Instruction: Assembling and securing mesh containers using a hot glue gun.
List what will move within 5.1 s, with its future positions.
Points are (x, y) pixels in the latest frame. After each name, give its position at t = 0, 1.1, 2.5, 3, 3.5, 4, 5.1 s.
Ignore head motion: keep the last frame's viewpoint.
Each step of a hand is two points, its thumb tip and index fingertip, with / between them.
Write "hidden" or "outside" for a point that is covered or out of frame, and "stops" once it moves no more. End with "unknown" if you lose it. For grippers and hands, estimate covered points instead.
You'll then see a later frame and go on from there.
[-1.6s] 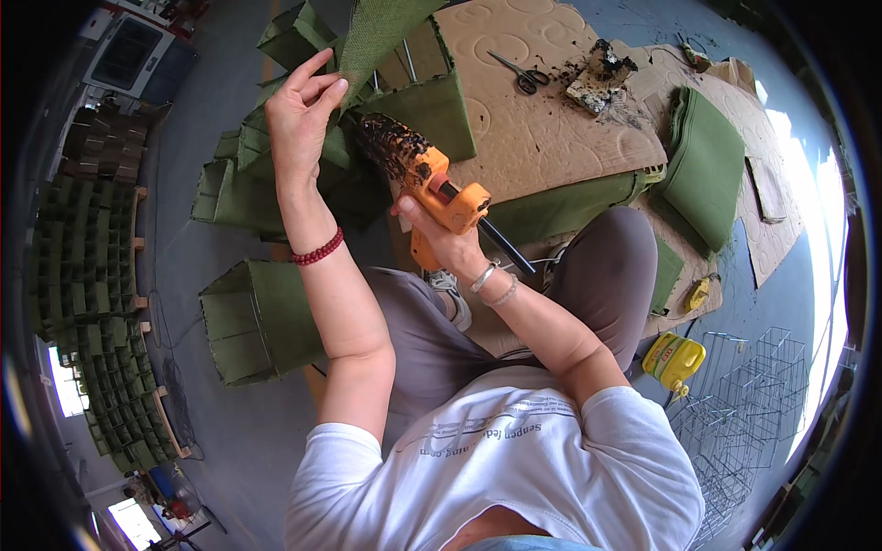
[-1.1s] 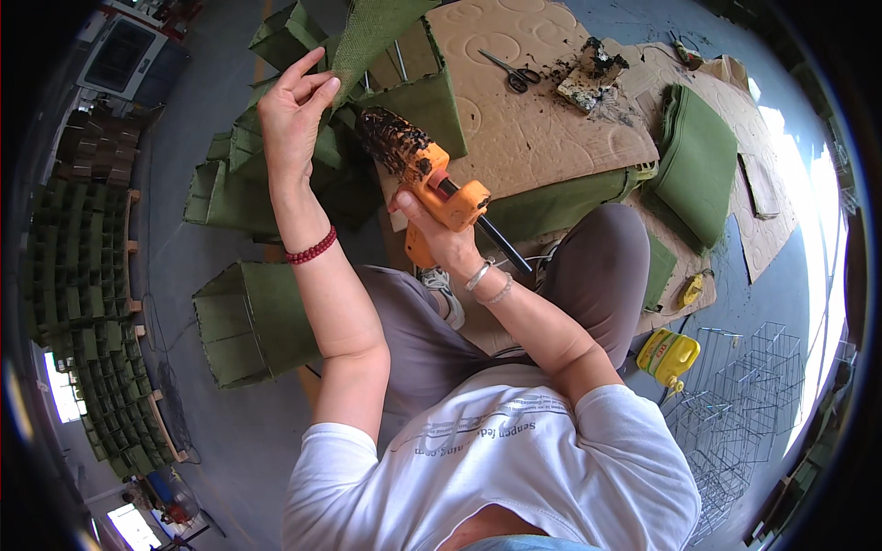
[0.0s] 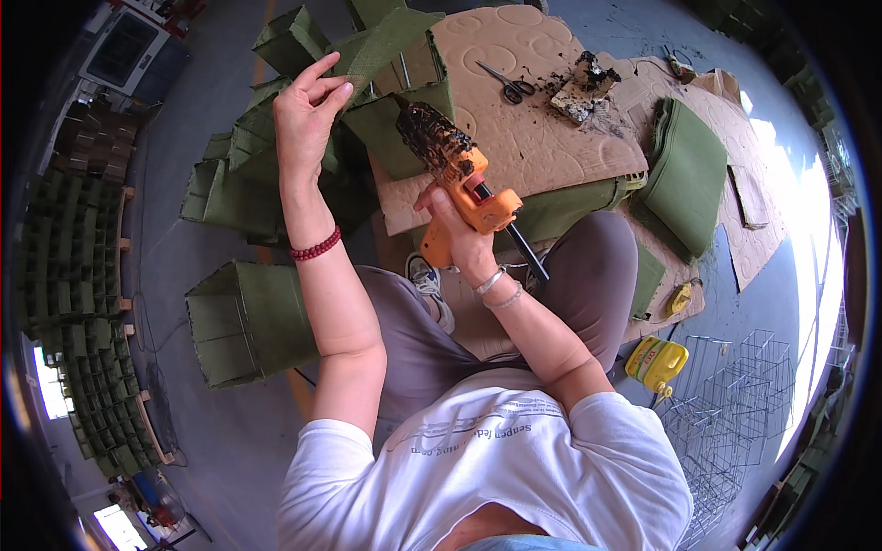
orange hot glue gun: (460, 176) (490, 175) (505, 170) (450, 174) (426, 178) (556, 147) (600, 145)
green mesh sheet: (380, 43) (379, 46) (381, 50) (382, 48) (381, 46) (391, 55) (388, 68)
left hand: (350, 86)/(337, 58) (352, 86)/(343, 60) (357, 88)/(348, 61) (357, 86)/(348, 59) (353, 86)/(343, 60) (370, 96)/(365, 67) (374, 118)/(371, 92)
right hand: (432, 194)/(432, 186) (463, 187)/(461, 182) (476, 182)/(471, 180) (429, 195)/(428, 189) (405, 197)/(404, 195) (534, 153)/(533, 138) (595, 138)/(605, 123)

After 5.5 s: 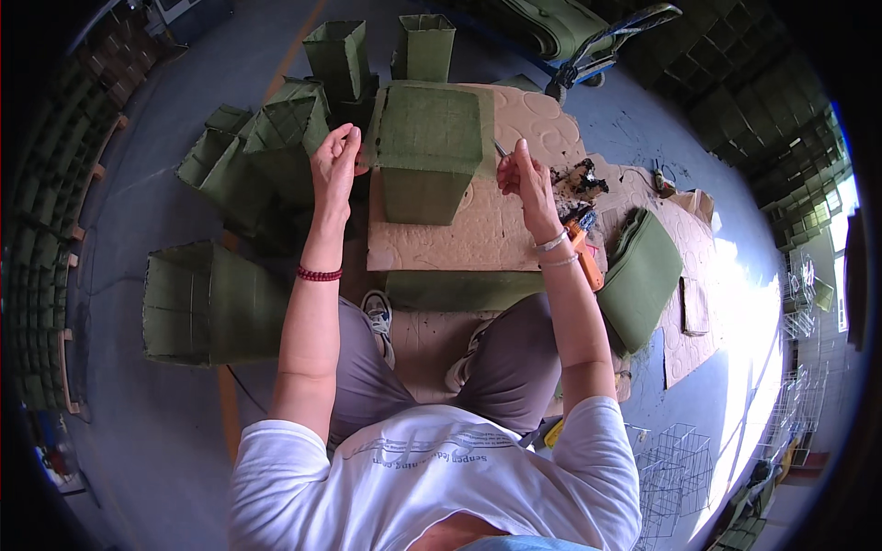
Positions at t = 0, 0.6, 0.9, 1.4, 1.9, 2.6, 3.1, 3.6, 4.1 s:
green mesh sheet: (433, 128) (430, 129) (433, 130) (432, 131) (433, 129) (425, 128) (421, 125) (428, 150) (426, 144)
left hand: (356, 129)/(355, 128) (371, 134)/(367, 128) (373, 138)/(370, 126) (373, 139)/(370, 128) (379, 145)/(365, 133) (413, 166)/(424, 183) (424, 180)/(437, 191) (447, 208)/(450, 214) (446, 198)/(452, 204)
right hand: (520, 144)/(505, 171) (492, 153)/(487, 172) (492, 158)/(486, 175) (487, 159)/(480, 170) (486, 169)/(471, 186) (480, 175)/(466, 187) (444, 109)/(442, 86) (471, 117)/(467, 84) (470, 108)/(459, 85)

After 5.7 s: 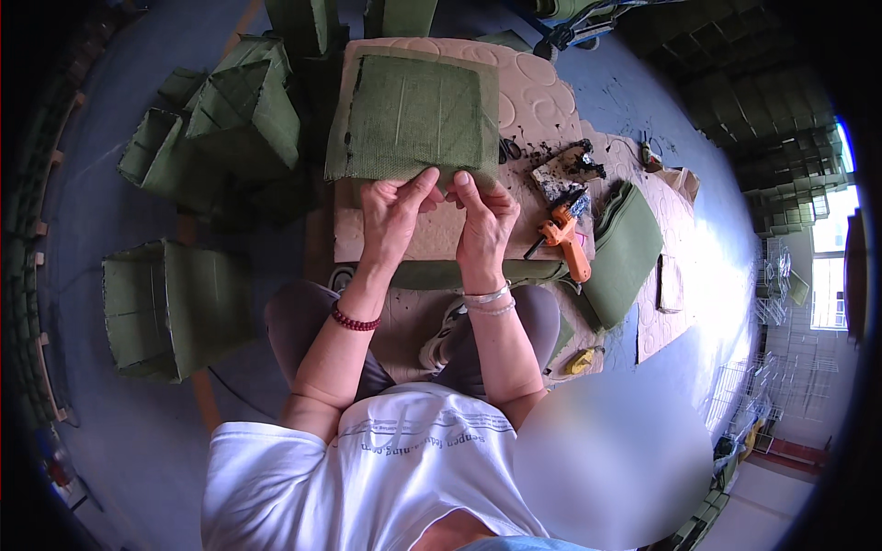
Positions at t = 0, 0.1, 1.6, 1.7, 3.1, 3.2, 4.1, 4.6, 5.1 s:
green mesh container: (416, 127) (415, 126) (407, 119) (406, 120) (403, 128) (403, 129) (407, 135) (407, 152) (407, 152)
left hand: (434, 169)/(440, 183) (431, 170)/(437, 185) (381, 157)/(394, 178) (381, 155)/(393, 177) (345, 159)/(359, 173) (342, 156)/(355, 168) (342, 148)/(347, 156) (400, 131)/(414, 79) outside
right hand: (461, 175)/(457, 176) (461, 175)/(457, 177) (411, 164)/(407, 174) (411, 161)/(407, 172) (419, 159)/(413, 173) (418, 159)/(413, 173) (415, 156)/(406, 170) (390, 144)/(429, 78) (423, 207)/(466, 98)

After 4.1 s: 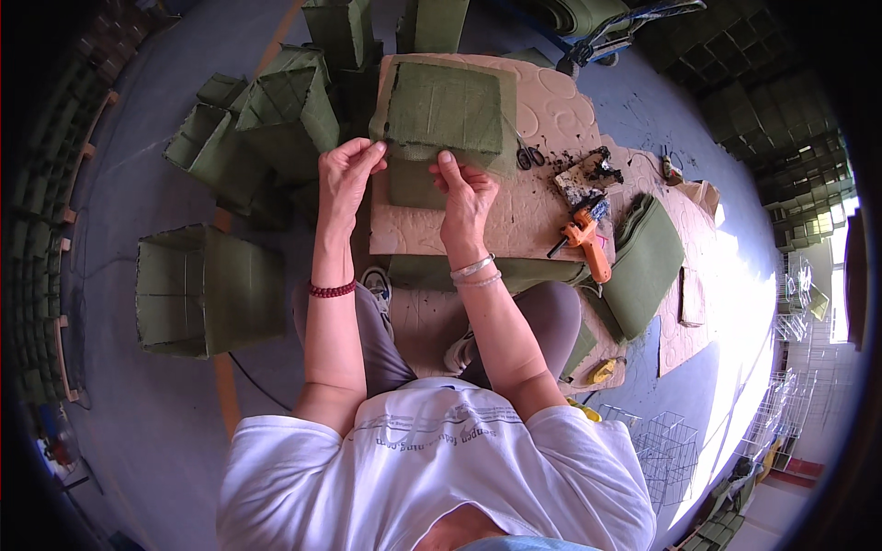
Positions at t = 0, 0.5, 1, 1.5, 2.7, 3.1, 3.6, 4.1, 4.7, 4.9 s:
green mesh container: (438, 132) (439, 140) (439, 140) (439, 140) (444, 132) (440, 150) (441, 149) (406, 169) (374, 171) (442, 160)
green mesh sheet: (444, 110) (447, 109) (447, 109) (447, 109) (446, 116) (434, 123) (422, 130) (337, 156) (298, 167) (416, 134)
left hand: (381, 144)/(385, 152) (433, 129)/(444, 87) outside/(373, 3) (499, 169)/(481, 104) (481, 176)/(463, 118) (451, 177)/(438, 113) (438, 213)/(418, 138) (343, 243)/(301, 181) (306, 238)/(270, 203) (413, 205)/(377, 135)
right hand: (445, 153)/(437, 166) (424, 139)/(457, 85) (453, 190)/(487, 100) (450, 197)/(498, 119) (476, 60)/(475, 82) (537, 111)/(515, 95) (508, 124)/(467, 112) (386, 190)/(372, 153) (355, 208)/(351, 168) (489, 136)/(458, 120)

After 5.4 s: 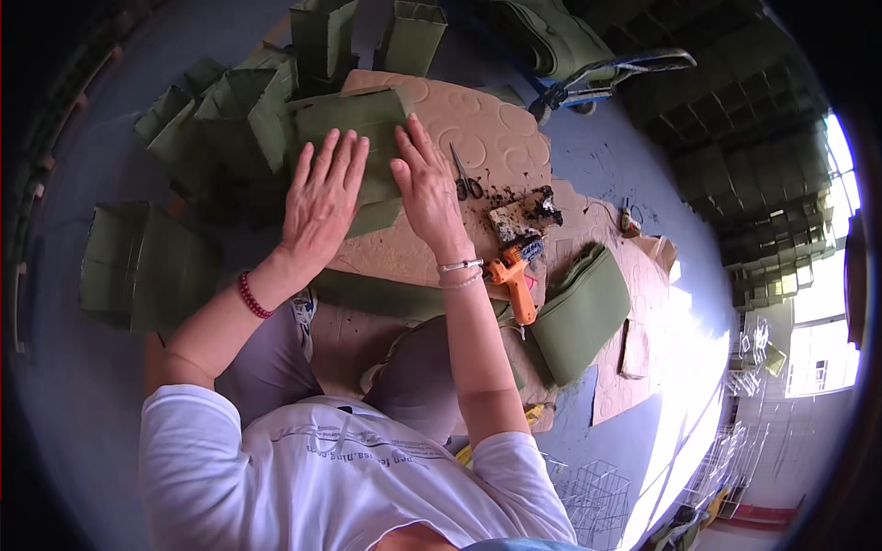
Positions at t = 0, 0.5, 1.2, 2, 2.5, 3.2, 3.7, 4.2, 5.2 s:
orange hot glue gun: (513, 273) (513, 273) (513, 273) (519, 253) (507, 251) (583, 256) (683, 263) (599, 251) (361, 249)
green mesh container: (358, 163) (376, 149) stops
left hand: (352, 200)/(365, 139) (373, 199)/(381, 135) (400, 200)/(410, 144) (411, 198)/(433, 164) (408, 193)/(428, 160) (409, 194)/(425, 166) (390, 180)/(409, 161) (336, 158)/(346, 145) (324, 134)/(347, 119)
right hand: (398, 159)/(409, 126) (404, 165)/(422, 128) (525, 226)/(524, 224) (510, 239)/(497, 237) (510, 272)/(522, 273) (558, 262)/(552, 259) (657, 269)/(654, 235) (587, 243)/(581, 225) (326, 268)/(330, 254)

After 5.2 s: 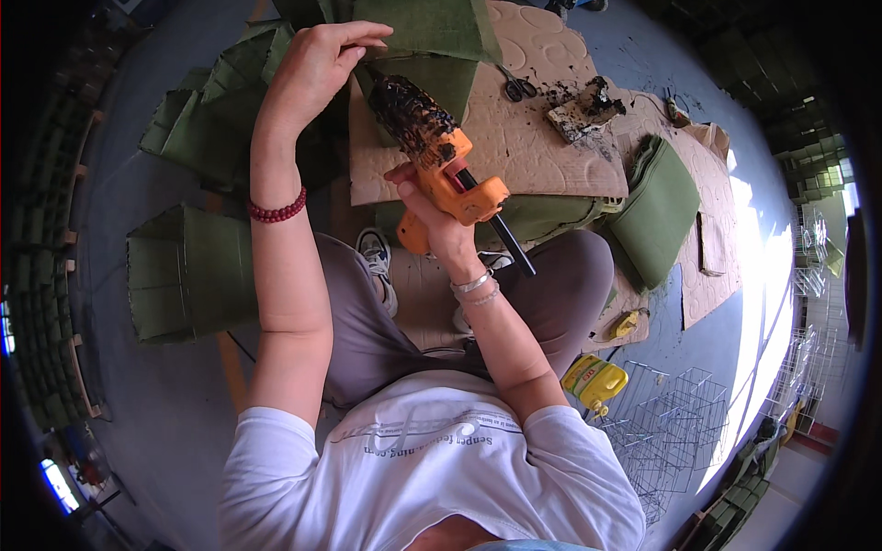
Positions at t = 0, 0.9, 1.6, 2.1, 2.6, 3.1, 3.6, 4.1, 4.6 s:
orange hot glue gun: (438, 157) (434, 150) (456, 150) (470, 149) (463, 148) (490, 151) (481, 149) (499, 153) (507, 155)
green mesh sheet: (425, 28) (423, 28) (410, 23) (404, 24) (401, 24) (404, 28) (407, 26) (413, 27) (415, 26)
left hand: (363, 45)/(384, 26) (360, 46)/(385, 24) (361, 44)/(385, 20) (362, 44)/(386, 21) (364, 43)/(389, 20) (399, 38)/(401, 24) (406, 31)/(405, 18) (411, 30)/(411, 16) (422, 32)/(421, 17)
right hand: (402, 188)/(402, 172) (399, 179)/(399, 168) (416, 173)/(419, 166) (433, 171)/(439, 159) (427, 171)/(436, 157) (455, 164)/(466, 147) (446, 167)/(458, 147) (463, 163)/(474, 146) (474, 162)/(482, 150)

